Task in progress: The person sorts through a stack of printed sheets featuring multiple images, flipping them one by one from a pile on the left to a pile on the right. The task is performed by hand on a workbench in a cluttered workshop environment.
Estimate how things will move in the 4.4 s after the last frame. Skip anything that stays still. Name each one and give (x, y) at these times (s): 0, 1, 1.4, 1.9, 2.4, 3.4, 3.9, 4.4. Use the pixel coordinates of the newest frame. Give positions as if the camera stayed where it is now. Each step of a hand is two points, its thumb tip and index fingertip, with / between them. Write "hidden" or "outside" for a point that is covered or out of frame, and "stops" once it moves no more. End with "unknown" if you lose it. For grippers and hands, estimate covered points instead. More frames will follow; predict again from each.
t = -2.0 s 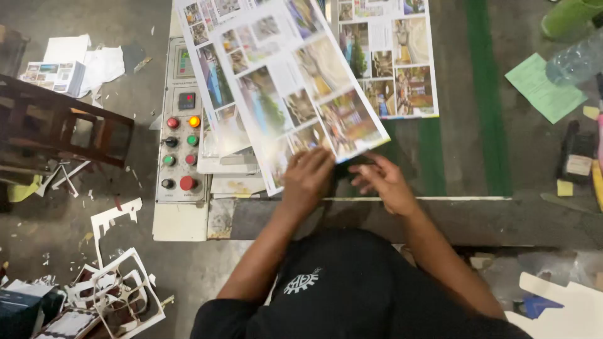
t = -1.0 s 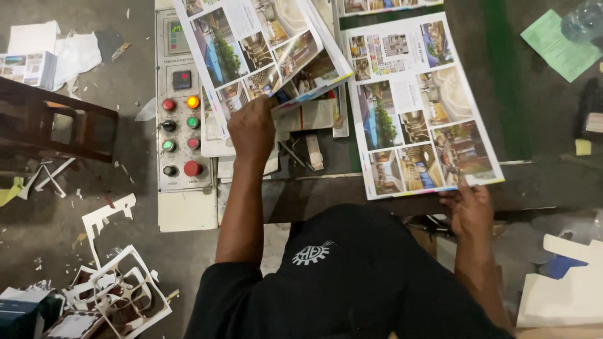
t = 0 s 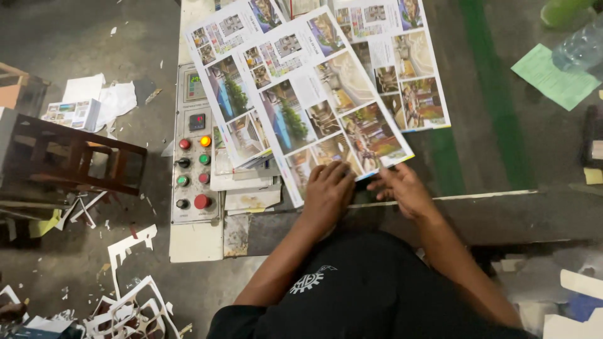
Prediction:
printed photo sheet: (318, 102) (427, 122) (423, 106) (436, 79) (436, 79) hidden hidden hidden
printed photo sheet: (236, 75) (269, 60) (287, 77) (341, 108) (388, 120) (430, 134) (424, 91) (424, 91)
printed photo sheet: hidden hidden hidden (283, 87) (283, 87) (300, 87) (305, 95) (359, 123)
left hand: (350, 185)/(352, 173) (270, 111)/(268, 112) (290, 137)/(288, 134) (354, 185)/(354, 178) (306, 151)/(297, 140) (286, 142)/(286, 142) (316, 163)/(314, 155) (344, 175)/(345, 164)
right hand: (384, 171)/(379, 166) (468, 202)/(468, 194) (441, 179)/(440, 172) (401, 186)/(396, 173) (438, 188)/(434, 183) (445, 205)/(442, 201) (433, 181)/(433, 172) (419, 182)/(413, 176)

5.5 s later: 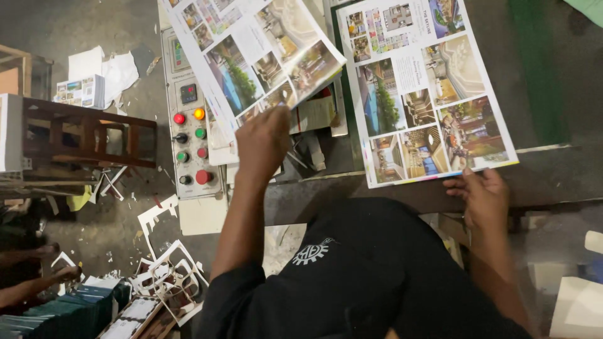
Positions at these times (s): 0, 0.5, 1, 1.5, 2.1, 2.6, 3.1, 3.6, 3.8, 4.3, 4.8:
printed photo sheet: (420, 87) (403, 53) (412, 16) hidden hidden hidden hidden hidden hidden hidden hidden
printed photo sheet: (259, 49) (259, 53) (330, 75) (423, 79) (426, 92) (407, 58) (407, 24) hidden hidden hidden hidden
printed photo sheet: hidden hidden (213, 55) (213, 55) (243, 34) (242, 41) (294, 66) (395, 75) (421, 80) (422, 94) (409, 56)
printed photo sheet: hidden hidden hidden hidden hidden hidden (246, 37) (246, 37) (246, 37) (244, 39) (254, 51)
left hand: (284, 115)/(286, 111) (296, 125)/(294, 116) (378, 164)/(373, 151) (282, 110)/(265, 90) (253, 84)/(249, 90) (269, 110)/(269, 109) (342, 148)/(344, 134) (299, 112)/(289, 97) (285, 114)/(270, 98) (265, 94)/(262, 95) (279, 114)/(277, 113)
right hand: (467, 169)/(467, 168) (444, 130)/(441, 126) (413, 141)/(406, 135) (486, 159)/(484, 151) (472, 167)/(470, 165) (443, 125)/(439, 126) (397, 146)/(391, 135) (465, 148)/(461, 143) (483, 159)/(480, 155) (478, 166)/(474, 162) (455, 127)/(454, 125)

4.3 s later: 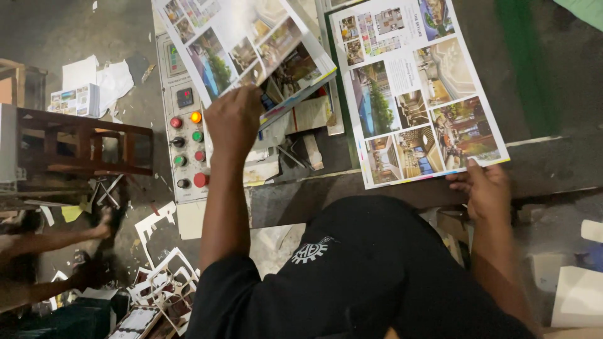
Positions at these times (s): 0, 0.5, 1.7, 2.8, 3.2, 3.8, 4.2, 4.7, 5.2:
printed photo sheet: (415, 89) (400, 53) hidden hidden hidden hidden hidden hidden hidden
printed photo sheet: (236, 38) (245, 49) (420, 80) (381, 35) (381, 35) hidden hidden hidden hidden
printed photo sheet: hidden hidden (240, 33) (257, 56) (325, 76) (415, 79) (420, 88) (403, 57) (411, 31)
printed photo sheet: hidden hidden hidden hidden (205, 59) (205, 59) (230, 31) (253, 51) (314, 73)
left hand: (258, 93)/(255, 94) (273, 112)/(271, 112) (272, 109)/(257, 109) (285, 126)/(282, 118) (372, 165)/(368, 156) (275, 107)/(262, 100) (250, 91)/(249, 92) (283, 113)/(282, 111) (364, 159)/(358, 155)
right hand: (472, 160)/(467, 156) (448, 121)/(447, 120) (486, 155)/(482, 153) (437, 132)/(436, 122) (399, 136)/(393, 134) (472, 152)/(471, 148) (468, 159)/(465, 160) (439, 125)/(436, 126) (398, 146)/(391, 141)

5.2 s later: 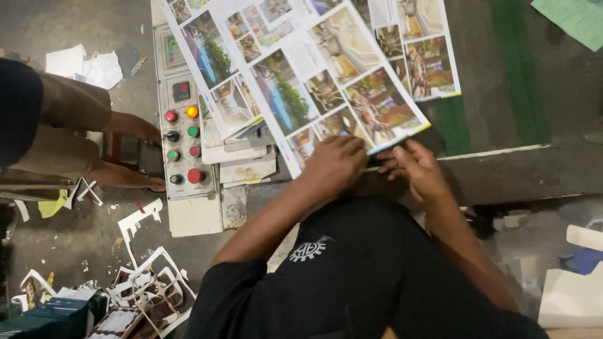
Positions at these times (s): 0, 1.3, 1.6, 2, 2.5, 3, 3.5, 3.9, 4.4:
printed photo sheet: (322, 73) (420, 91) (412, 70) (416, 35) (416, 35) hidden hidden hidden hidden
printed photo sheet: (215, 52) (264, 45) (270, 48) (290, 62) (354, 84) (426, 92) (418, 93) (404, 64) (395, 30)
printed photo sheet: hidden hidden hidden hidden (245, 38) (245, 38) (254, 28) (248, 40) (275, 46)
left hand: (365, 161)/(358, 157) (282, 107)/(282, 106) (287, 116)/(289, 112) (323, 137)/(321, 130) (339, 139)/(335, 131) (272, 110)/(261, 108) (244, 82)/(241, 86) (267, 112)/(261, 113) (302, 124)/(305, 112)
right hand: (396, 151)/(389, 146) (456, 170)/(451, 169) (440, 143)/(435, 141) (421, 153)/(416, 142) (431, 147)/(423, 143) (478, 169)/(475, 169) (453, 169)/(449, 168) (434, 135)/(430, 137) (397, 145)/(393, 134)

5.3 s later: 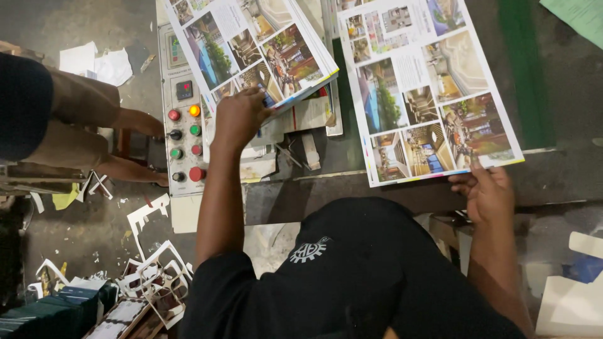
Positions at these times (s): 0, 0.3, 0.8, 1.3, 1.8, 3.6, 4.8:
printed photo sheet: (424, 85) (416, 94) (408, 63) (418, 28) hidden hidden hidden
printed photo sheet: (247, 36) (236, 29) (255, 41) (314, 65) (385, 74) hidden outside
printed photo sheet: hidden hidden hidden (224, 46) (224, 46) outside (361, 44)
left hand: (274, 110)/(262, 98) (248, 86)/(247, 90) (273, 107)/(272, 105) (352, 147)/(350, 137) (280, 113)/(265, 101) (256, 102)/(256, 88) (277, 124)/(278, 110)
right hand: (475, 164)/(472, 160) (460, 167)/(456, 166) (447, 141)/(446, 135) (389, 138)/(379, 132) (451, 150)/(445, 146) unknown

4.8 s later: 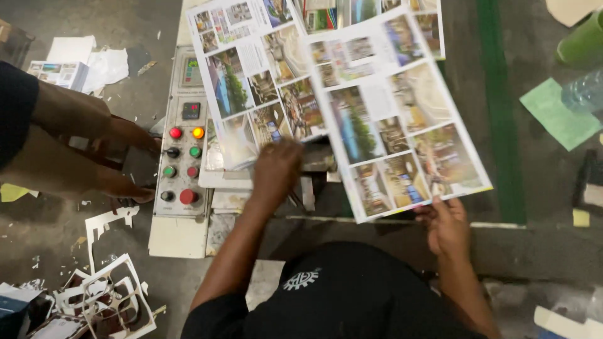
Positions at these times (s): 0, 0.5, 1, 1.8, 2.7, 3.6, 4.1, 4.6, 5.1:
printed photo sheet: (394, 111) (411, 125) (407, 72) (443, 43) hidden hidden hidden hidden hidden
printed photo sheet: (256, 75) (256, 75) (263, 72) (392, 112) (408, 117) (431, 83) hidden hidden hidden
printed photo sheet: hidden hidden hidden (266, 74) (271, 86) (370, 129) (432, 155) (413, 137) (381, 103)
printed photo sheet: hidden hidden hidden hidden hidden (288, 109) (288, 109) (288, 109) (231, 121)
left hand: (300, 161)/(303, 149) (274, 155)/(268, 146) (262, 143)/(263, 143) (314, 157)/(313, 148) (272, 145)/(271, 144) (324, 175)/(323, 170) (280, 151)/(272, 146) (283, 155)/(271, 146) (254, 143)/(253, 141)
right hand: (435, 197)/(433, 192) (428, 197)/(428, 190) (417, 141)/(413, 140) (431, 189)/(429, 182) (422, 182)/(418, 181) (420, 199)/(414, 192) (458, 233)/(456, 228) (426, 207)/(423, 207) (423, 206)/(417, 198)

